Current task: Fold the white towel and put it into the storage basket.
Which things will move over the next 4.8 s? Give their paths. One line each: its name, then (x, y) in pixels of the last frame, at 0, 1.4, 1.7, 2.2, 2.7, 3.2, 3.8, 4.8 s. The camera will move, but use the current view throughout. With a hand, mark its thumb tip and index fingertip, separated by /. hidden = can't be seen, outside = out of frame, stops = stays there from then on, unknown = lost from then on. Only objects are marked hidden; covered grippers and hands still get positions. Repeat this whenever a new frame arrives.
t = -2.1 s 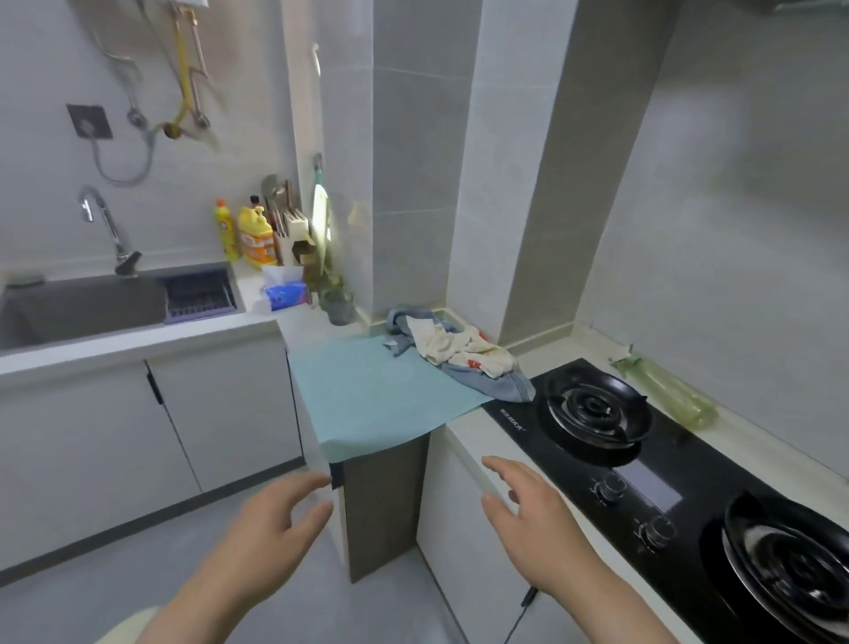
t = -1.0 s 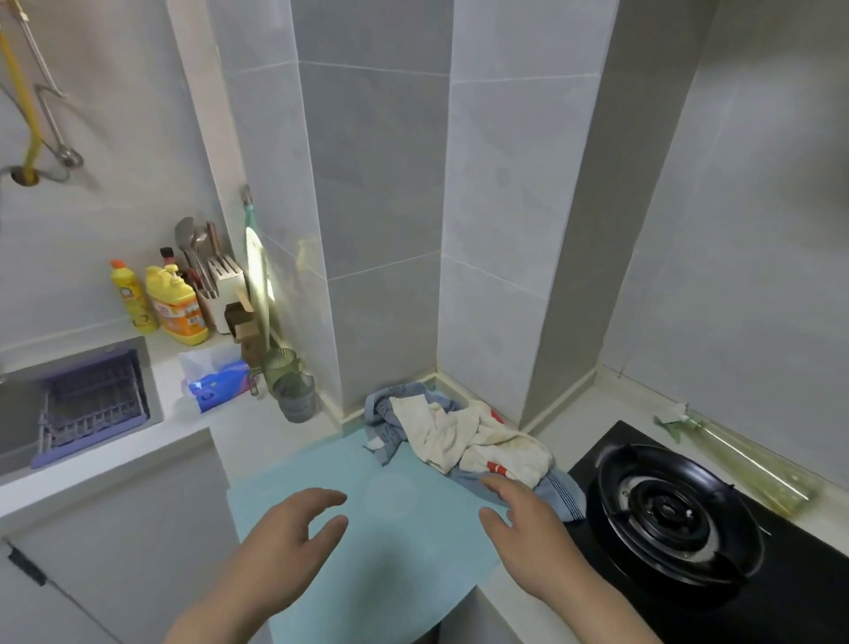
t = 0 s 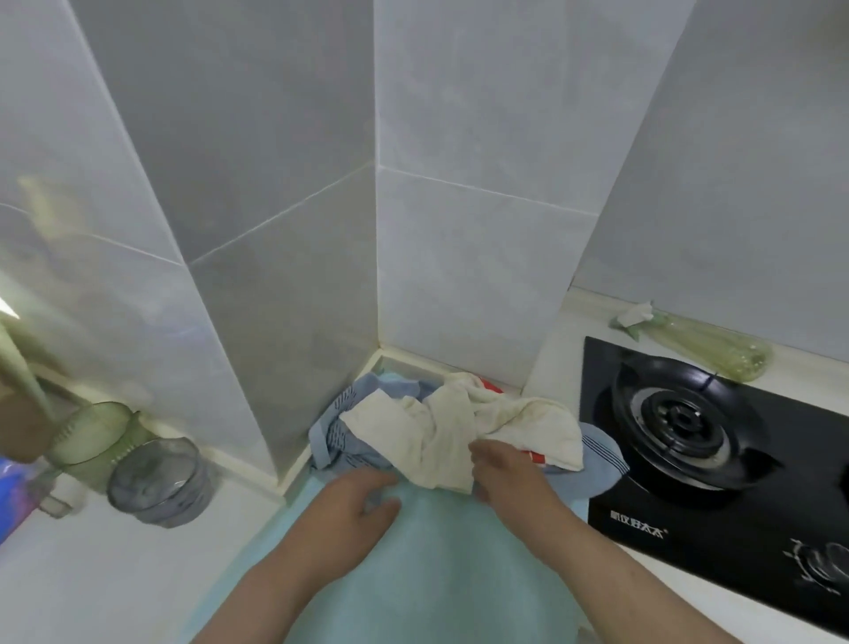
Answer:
white towel with red lettering: (458, 429) outside outside (479, 551) (452, 572) (444, 618) (464, 584) (442, 618)
left hand: (397, 495)/(406, 474) outside outside (490, 576)/(474, 547) (453, 553)/(453, 536) (432, 624)/(462, 638) (153, 633)/(215, 539) unknown
right hand: (474, 465)/(465, 451) outside outside (538, 599)/(531, 625) (543, 594)/(530, 587) outside (741, 632)/(679, 602) outside

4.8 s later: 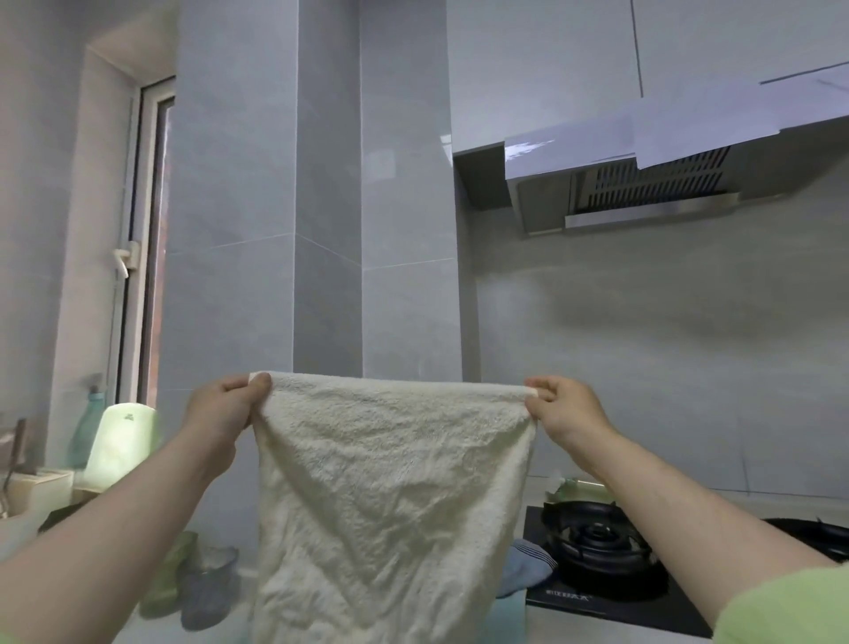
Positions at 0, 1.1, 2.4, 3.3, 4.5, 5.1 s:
white towel with red lettering: (387, 505) (388, 546) outside outside outside outside
left hand: (270, 375)/(274, 377) (255, 426)/(250, 430) (277, 635)/(289, 620) (270, 640)/outside outside outside
right hand: (529, 398)/(525, 387) (524, 429)/(517, 431) (507, 605)/(491, 593) outside outside outside

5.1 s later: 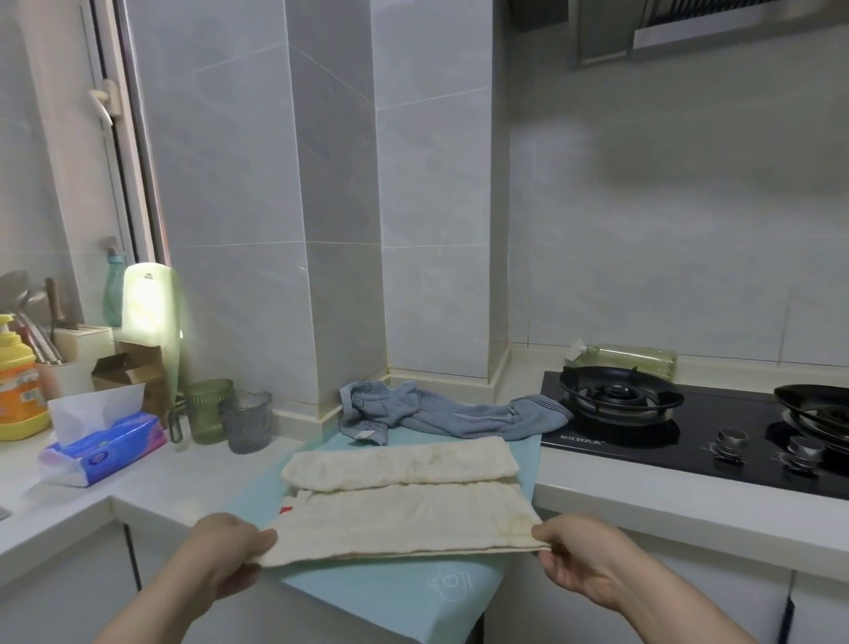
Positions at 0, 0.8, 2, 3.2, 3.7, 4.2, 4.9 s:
white towel with red lettering: (403, 502) (396, 517) (394, 527) (397, 531) (397, 524) (405, 528) (398, 522)
left hand: (269, 544)/(257, 549) (301, 467)/(290, 480) (264, 521)/(262, 524) (301, 489)/(301, 505) (288, 467)/(300, 460) (299, 486)/(306, 489) (283, 452)/(293, 461)
right hand: (533, 541)/(529, 541) (496, 458)/(501, 470) (536, 519)/(531, 525) (496, 485)/(492, 498) (500, 490)/(495, 498) stops

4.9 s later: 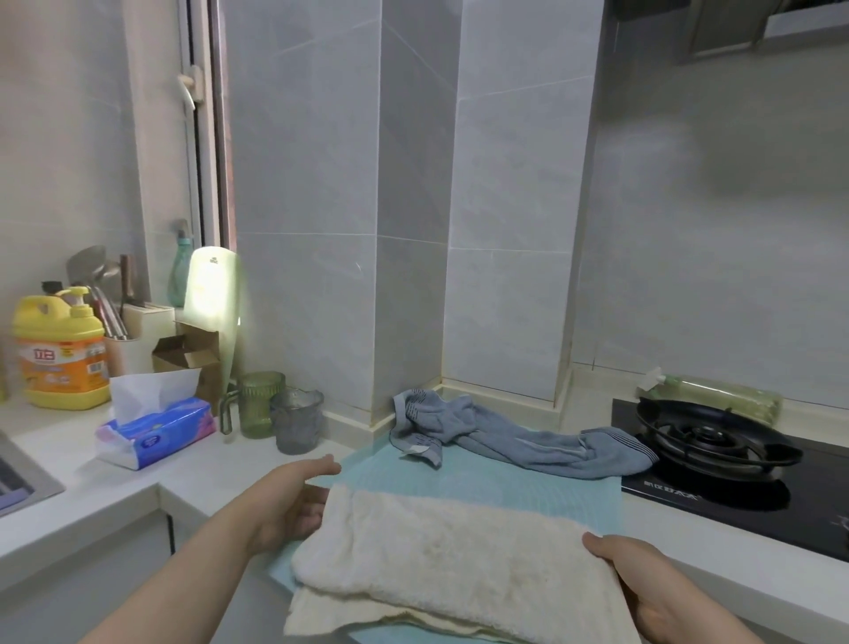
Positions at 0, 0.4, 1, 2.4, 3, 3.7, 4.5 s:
white towel with red lettering: (458, 564) (457, 564) (459, 571) (458, 572) (441, 523) stops
left hand: (337, 465)/(345, 475) (347, 501)/(354, 492) (326, 529)/(349, 504) (355, 502)/(347, 513) (343, 484)/(337, 464) (338, 573)/(342, 573) (309, 564)/(299, 587)
right hand: (578, 546)/(573, 557) (576, 545)/(578, 556) (580, 549)/(583, 553) (583, 528)/(594, 544) (547, 481)/(549, 476) (567, 572)/(549, 555) (584, 561)/(577, 564)

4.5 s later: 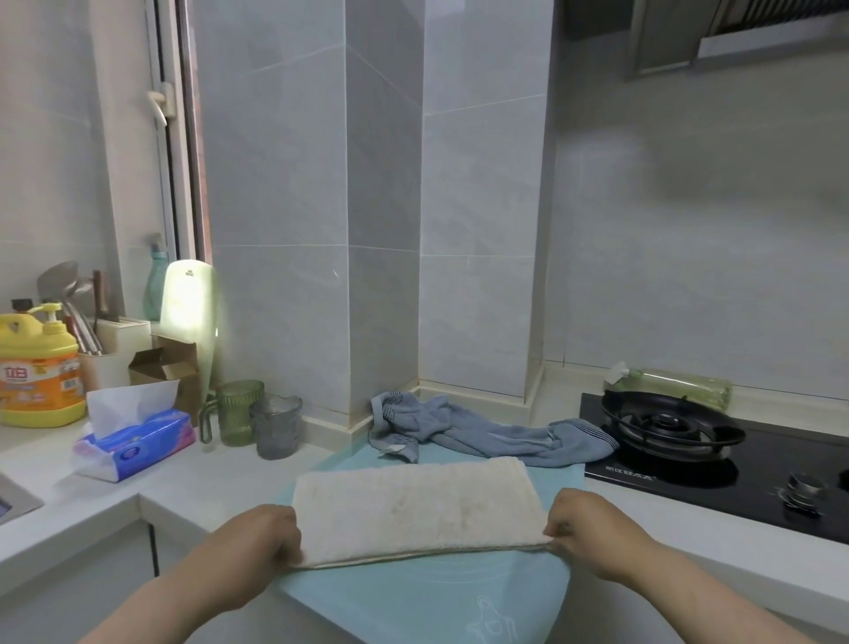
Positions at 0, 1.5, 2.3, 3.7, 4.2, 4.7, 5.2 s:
white towel with red lettering: (418, 511) (432, 510) (453, 505) (434, 524) (445, 509) (433, 513) (428, 513)
left hand: (290, 558)/(280, 579) (415, 538)/(384, 475) (432, 530)/(412, 471) (373, 447)/(407, 468) (435, 496)/(419, 455) (387, 518)/(385, 485) (381, 510)/(369, 485)
right hand: (547, 540)/(541, 543) (508, 478)/(526, 484) (525, 465)/(526, 452) (413, 470)/(429, 470) (470, 554)/(467, 511) (490, 538)/(466, 520) (488, 545)/(462, 522)

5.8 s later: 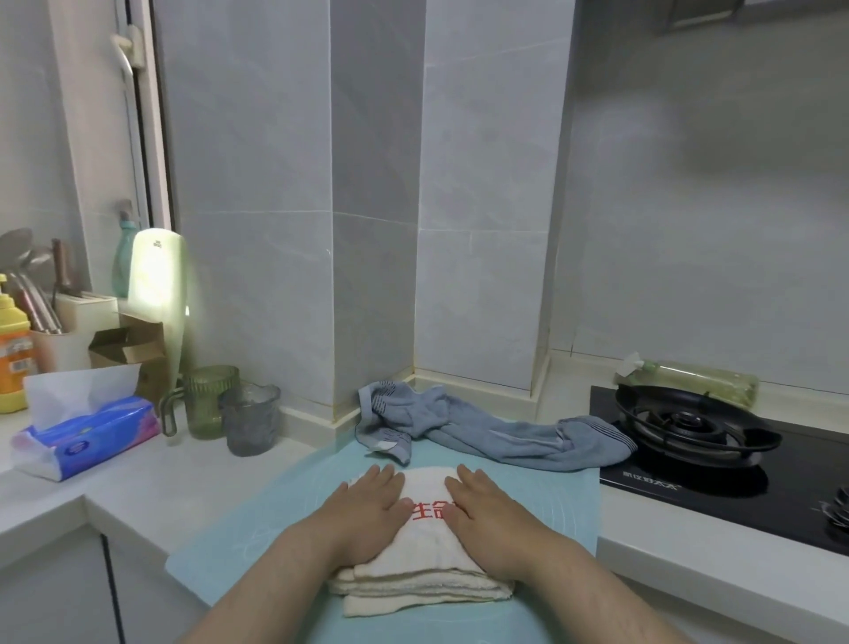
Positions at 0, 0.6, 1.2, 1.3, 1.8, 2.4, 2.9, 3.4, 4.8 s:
white towel with red lettering: (424, 538) (428, 538) (470, 481) (469, 476) (423, 492) (424, 507) (428, 510) (434, 533) (429, 566)
left hand: (409, 495)/(403, 464) (406, 499)/(398, 465) (424, 465)/(437, 425) (424, 462)/(445, 445) (397, 499)/(395, 477) (386, 488)/(387, 476) (377, 525)/(396, 487) (396, 542)/(415, 513) (397, 552)/(379, 496)
right hand: (443, 501)/(446, 471) (462, 496)/(488, 507) (488, 411)/(465, 403) (490, 404)/(464, 395) (458, 503)/(451, 473) (461, 520)/(444, 476) (476, 527)/(453, 485) (483, 540)/(464, 518) (462, 549)/(486, 518)

